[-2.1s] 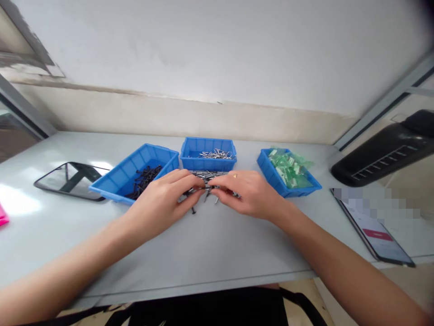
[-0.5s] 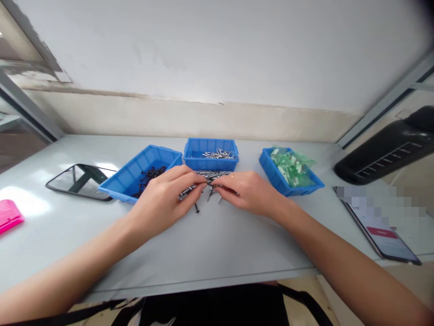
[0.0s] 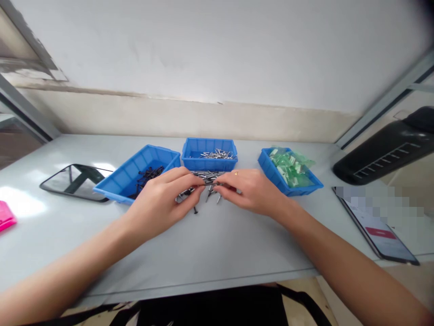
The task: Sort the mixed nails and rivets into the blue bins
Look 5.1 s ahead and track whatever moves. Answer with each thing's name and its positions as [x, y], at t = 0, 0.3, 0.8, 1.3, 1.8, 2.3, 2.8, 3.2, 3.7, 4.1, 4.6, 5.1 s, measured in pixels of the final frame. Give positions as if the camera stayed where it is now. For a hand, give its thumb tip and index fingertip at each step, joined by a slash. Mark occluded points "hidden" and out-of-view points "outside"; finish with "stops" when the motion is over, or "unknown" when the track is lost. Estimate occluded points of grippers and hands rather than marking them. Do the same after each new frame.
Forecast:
black screw: [209, 183] [209, 192] [208, 192] [209, 186] [209, 191] [208, 185] [211, 198] [212, 197] [186, 162] [152, 159] hidden hidden
left hand: [199, 191]/[202, 189] [203, 199]/[204, 203] [204, 199]/[204, 205] [201, 193]/[203, 192] [201, 197]/[206, 195] [201, 195]/[204, 194] [208, 207]/[206, 214] [208, 206]/[204, 214] [180, 172]/[180, 168] [149, 163]/[143, 171] [189, 205]/[199, 209] [193, 206]/[196, 211]
right hand: [217, 190]/[215, 187] [215, 196]/[212, 191] [215, 199]/[211, 193] [220, 191]/[216, 188] [217, 195]/[213, 194] [220, 191]/[216, 189] [216, 202]/[213, 200] [216, 201]/[216, 198] [225, 184]/[219, 178] [218, 190]/[212, 188] [218, 189]/[213, 189] [217, 191]/[214, 193]

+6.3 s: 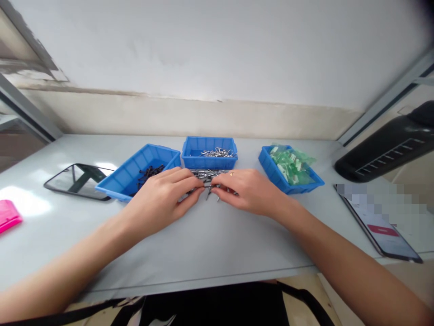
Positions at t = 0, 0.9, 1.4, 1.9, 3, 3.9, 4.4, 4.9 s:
black screw: [207, 185] [208, 183] [209, 193] [207, 194] [208, 189] stops
left hand: [199, 192]/[201, 191] [199, 192]/[202, 192] [201, 197]/[205, 196] [202, 199]/[202, 202] [199, 193]/[206, 190] [202, 196]/[205, 196] [203, 199]/[207, 200] [200, 194]/[205, 193]
right hand: [215, 191]/[214, 189] [217, 188]/[213, 184] [212, 199]/[212, 199] [213, 199]/[212, 196] [213, 196]/[219, 199] [214, 198]/[212, 192] [213, 200]/[213, 193] [212, 196]/[215, 195]

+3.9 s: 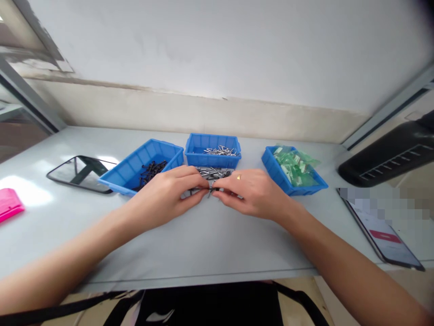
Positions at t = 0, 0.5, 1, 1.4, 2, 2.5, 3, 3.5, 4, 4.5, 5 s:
black screw: [212, 187] [213, 191] [212, 188] [212, 190] [212, 185] [212, 187] [213, 189] [211, 189] [210, 188] [207, 186] [173, 149]
left hand: [204, 193]/[207, 194] [205, 197]/[209, 197] [202, 191]/[207, 190] [203, 194]/[208, 193] [202, 194]/[206, 194] [203, 194]/[206, 195] [205, 195]/[208, 196] [201, 189]/[206, 190] [201, 190]/[204, 191] [199, 188]/[203, 189] [169, 156]/[168, 160]
right hand: [217, 196]/[214, 190] [216, 198]/[215, 191] [215, 194]/[217, 193] [214, 195]/[215, 195] [218, 191]/[216, 188] [217, 193]/[215, 188] [216, 197]/[214, 191] [214, 195]/[219, 195] [214, 195]/[216, 195] [213, 195]/[214, 192] [216, 186]/[215, 178]

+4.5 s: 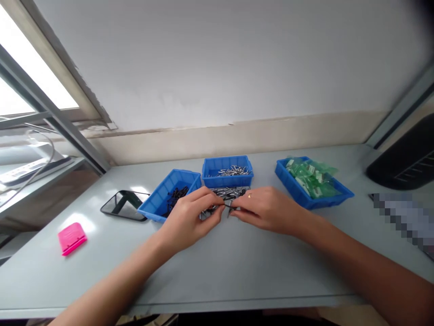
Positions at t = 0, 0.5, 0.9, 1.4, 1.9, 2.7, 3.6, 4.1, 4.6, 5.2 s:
black screw: [227, 206] [195, 176] hidden hidden hidden hidden hidden hidden hidden hidden
left hand: [220, 209]/[224, 209] [192, 183]/[192, 186] [180, 184]/[175, 188] [209, 207]/[207, 209] [199, 203]/[199, 206] [225, 214]/[227, 211] [224, 210]/[225, 207] [225, 213]/[229, 210] [226, 216]/[226, 216] [221, 207]/[222, 204]
right hand: [234, 214]/[234, 211] [236, 204]/[233, 197] [237, 206]/[237, 207] [237, 208]/[235, 207] [236, 209]/[235, 207] [235, 212]/[237, 215] [237, 206]/[236, 206] [235, 213]/[236, 214] [235, 214]/[236, 217] [238, 206]/[235, 208]

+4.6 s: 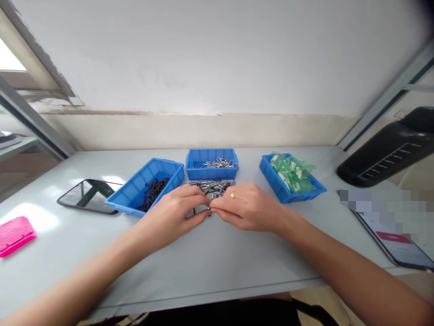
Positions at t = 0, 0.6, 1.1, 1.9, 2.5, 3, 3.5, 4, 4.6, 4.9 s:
silver screw: [210, 207] [210, 194] [211, 200] [212, 201] [212, 196] [212, 198] [212, 194] [212, 195] [211, 194] [210, 200]
left hand: [207, 211]/[207, 210] [202, 200]/[204, 197] [204, 204]/[207, 201] [206, 206]/[212, 204] [204, 202]/[210, 198] [203, 203]/[210, 198] [203, 203]/[210, 198] [204, 202]/[210, 196] [203, 200]/[205, 198] [204, 204]/[209, 200]
right hand: [217, 208]/[218, 211] [220, 200]/[217, 202] [220, 205]/[217, 208] [219, 203]/[214, 201] [220, 199]/[217, 200] [220, 201]/[216, 201] [219, 202]/[211, 195] [219, 199]/[217, 200] [222, 197]/[219, 199] [216, 207]/[216, 211]

